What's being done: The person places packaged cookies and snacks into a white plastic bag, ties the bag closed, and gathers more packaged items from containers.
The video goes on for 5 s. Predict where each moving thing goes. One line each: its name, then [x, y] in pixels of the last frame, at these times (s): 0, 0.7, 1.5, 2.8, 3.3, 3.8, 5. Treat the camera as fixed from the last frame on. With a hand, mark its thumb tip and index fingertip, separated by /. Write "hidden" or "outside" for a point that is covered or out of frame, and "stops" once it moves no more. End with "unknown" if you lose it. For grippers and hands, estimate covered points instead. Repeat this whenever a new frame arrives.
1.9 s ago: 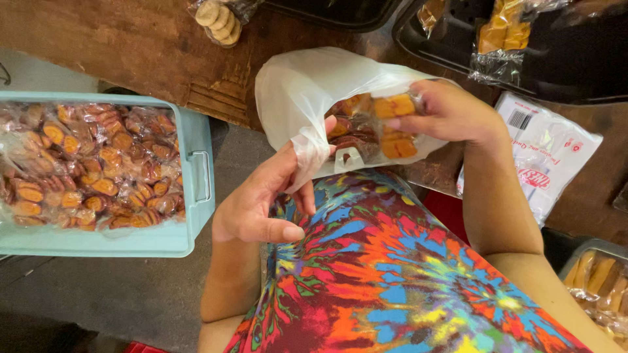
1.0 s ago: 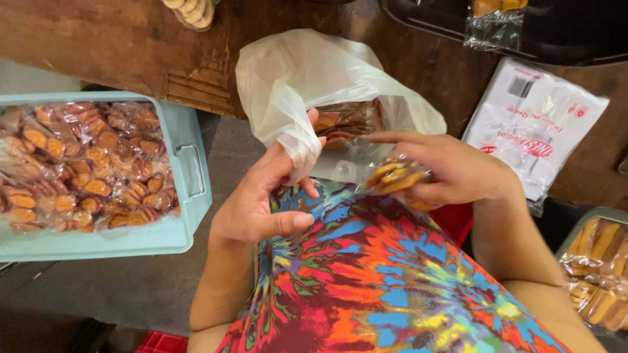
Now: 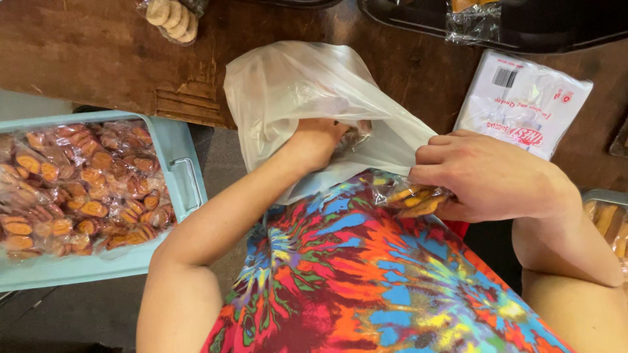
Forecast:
white plastic bag: [314, 108] [317, 98] [318, 77] [321, 67] [319, 78] stops
clear packets of yellow square biscuits: [416, 200] [428, 191] [419, 168] [415, 156] [406, 159] [402, 160] [406, 164]
packet of pink-edged swirl cookies: hidden hidden [335, 102] [306, 86] [310, 96] [338, 109] [310, 131]
left hand: [342, 132]/[352, 116] [295, 120]/[310, 102] [311, 116]/[316, 107] [289, 106]/[293, 104] [296, 106]/[290, 106] [337, 100]/[328, 69] [317, 105]/[322, 94]
right hand: [437, 211]/[415, 188] [439, 207]/[429, 180] [428, 186]/[428, 154] [425, 184]/[420, 145] [419, 181]/[403, 145] [413, 180]/[402, 148] [413, 180]/[398, 152]

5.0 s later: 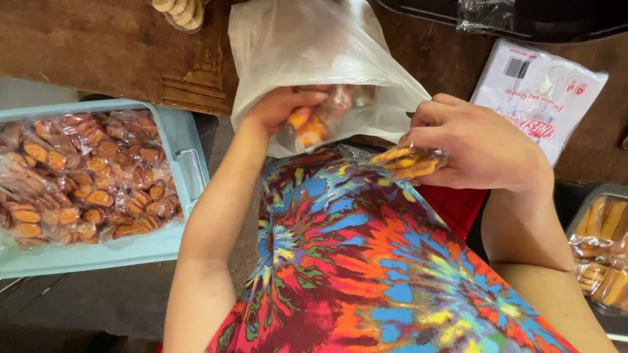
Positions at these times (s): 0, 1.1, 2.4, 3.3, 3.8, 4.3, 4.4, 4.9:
white plastic bag: [319, 69] [312, 71] [306, 62] [309, 71] [315, 73] [311, 69] [315, 67] [316, 65]
clear packets of yellow square biscuits: [408, 163] [436, 195] [399, 153] [388, 182] [429, 169] [434, 159] [433, 161] [425, 156]
packet of pink-edged swirl cookies: [312, 125] [254, 107] [240, 91] [321, 108] [339, 101] stops
left hand: [320, 98]/[326, 86] [261, 62]/[259, 45] [236, 47]/[202, 11] [353, 86]/[348, 61] [311, 57]/[313, 49] [286, 77]/[290, 59] [297, 80]/[300, 63] [294, 67]/[292, 53]
right hand: [416, 179]/[401, 150] [447, 215]/[424, 180] [409, 170]/[396, 132] [390, 201]/[375, 169] [432, 190]/[414, 154] [448, 177]/[418, 140] [444, 180]/[416, 144] [436, 174]/[412, 136]

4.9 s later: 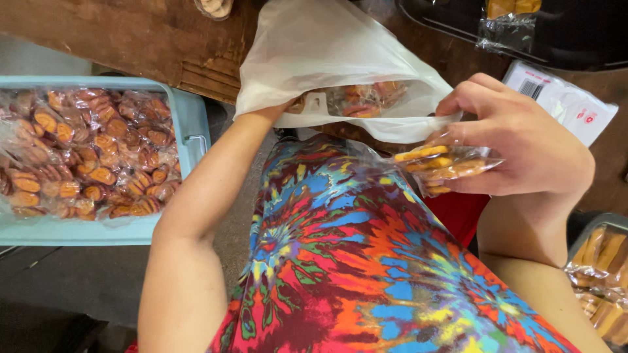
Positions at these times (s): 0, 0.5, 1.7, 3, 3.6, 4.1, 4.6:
white plastic bag: [334, 67] [328, 64] [338, 63] [358, 63] [344, 62] [336, 60] [334, 60]
clear packets of yellow square biscuits: [439, 164] [428, 164] [436, 152] [451, 167] [441, 182] [440, 174] [436, 161]
packets of pale and brown round cookies: hidden [294, 78] [295, 88] [246, 56] [318, 15] [296, 37] [271, 46]
left hand: [309, 67]/[309, 54] [291, 52]/[294, 42] [306, 62]/[310, 31] [201, 36]/[215, 19] [324, 17]/[312, 8] [270, 1]/[269, 3] [245, 22]/[237, 8]
right hand: [448, 183]/[427, 143] [432, 177]/[416, 142] [446, 169]/[430, 125] [460, 187]/[434, 140] [450, 201]/[427, 160] [442, 189]/[421, 153] [445, 179]/[423, 134]

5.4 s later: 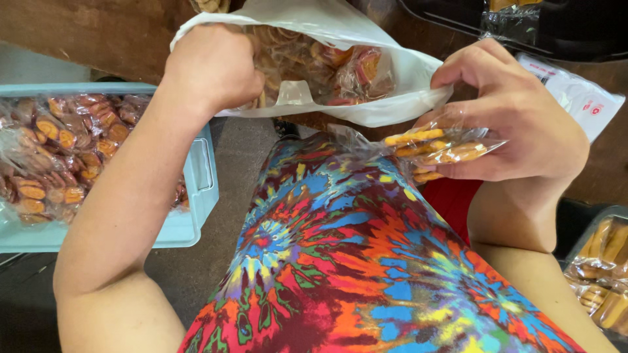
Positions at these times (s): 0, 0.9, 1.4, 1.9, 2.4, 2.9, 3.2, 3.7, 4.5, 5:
white plastic bag: [324, 59] [350, 57] [381, 92] [382, 97] [389, 80] [391, 68] [389, 80] [397, 64] [379, 69] [363, 65]
clear packets of yellow square biscuits: [432, 150] [458, 144] [506, 177] [490, 186] [490, 180] [488, 176] [486, 172] [503, 157] [494, 186] [487, 172]
packet of pink-edged swirl cookies: [359, 73] [359, 73] [359, 73] [359, 73] [359, 73] [434, 101] [370, 86] stops
packets of pale and brown round cookies: [267, 64] [215, 60] [182, 58] [223, 58] stops
right hand: [443, 170]/[426, 123] [453, 179]/[451, 101] [491, 193]/[503, 145] [485, 201]/[498, 145] [499, 195]/[492, 143] [495, 194]/[482, 148] [488, 192]/[474, 150] [498, 176]/[503, 115] [504, 201]/[479, 159] [499, 190]/[476, 141]

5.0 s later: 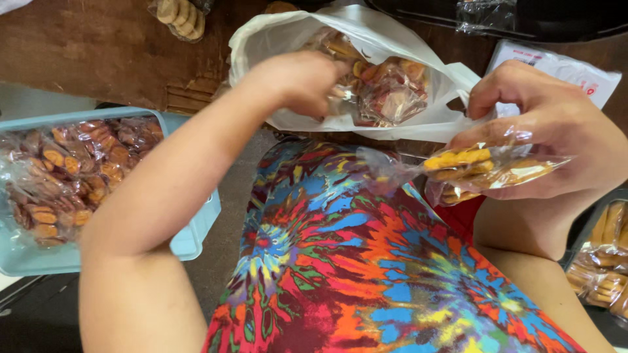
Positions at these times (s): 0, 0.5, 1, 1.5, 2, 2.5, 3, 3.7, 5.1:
white plastic bag: [348, 71] [343, 69] [333, 84] [326, 83] [326, 95] [336, 91] [333, 90] [333, 99] [342, 97]
clear packets of yellow square biscuits: [473, 172] [464, 163] [443, 165] [445, 161] [447, 186] [458, 178] [464, 184] [459, 192] [457, 194]
packet of golden-brown biscuits: hidden hidden [300, 112] [300, 112] [300, 112] [311, 122] [301, 116] [372, 137] [300, 94]
left hand: [321, 104]/[338, 74] [297, 93]/[312, 73] [304, 74]/[317, 57] [272, 137]/[286, 107] [279, 166]/[278, 160] [312, 128]/[305, 102] [300, 142]/[307, 110] [364, 160]/[372, 136] [307, 138]/[301, 112]
right hand: [486, 188]/[460, 142] [479, 185]/[449, 125] [459, 188]/[421, 133] [458, 178]/[421, 131] [465, 199]/[425, 166] [476, 190]/[435, 154] [481, 198]/[436, 161] [467, 211]/[431, 173] [464, 213]/[425, 171]

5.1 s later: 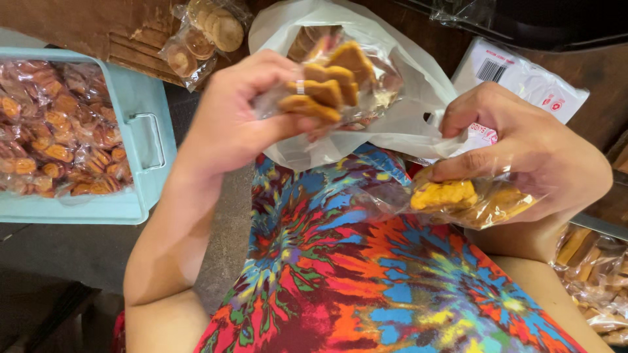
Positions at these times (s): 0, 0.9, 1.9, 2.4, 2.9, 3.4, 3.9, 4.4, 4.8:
white plastic bag: [353, 83] [354, 84] [356, 84] [341, 84] [335, 88] stops
clear packets of yellow square biscuits: [466, 199] [466, 197] [470, 195] [465, 208] [459, 216] [453, 228] [467, 217] [455, 229] [459, 229]
packet of pink-edged swirl cookies: hidden [283, 78] [312, 84] hidden hidden hidden hidden hidden hidden
packet of golden-brown biscuits: [326, 86] [189, 40] [215, 50] [338, 127] [280, 116] [331, 124] [327, 110] [267, 97] [260, 147]
left hand: [312, 127]/[307, 97] [187, 85]/[215, 52] [223, 106]/[223, 52] [310, 149]/[312, 123] [252, 126]/[256, 115] [319, 144]/[310, 123] [328, 125]/[322, 94] [264, 127]/[243, 102] [248, 174]/[239, 131]
right hand: [469, 218]/[437, 174] [464, 211]/[436, 172] [466, 209]/[443, 171] [479, 222]/[438, 183] [469, 227]/[425, 196] [460, 249]/[422, 212] [473, 233]/[434, 197] [455, 243]/[421, 215] [486, 264]/[426, 211]

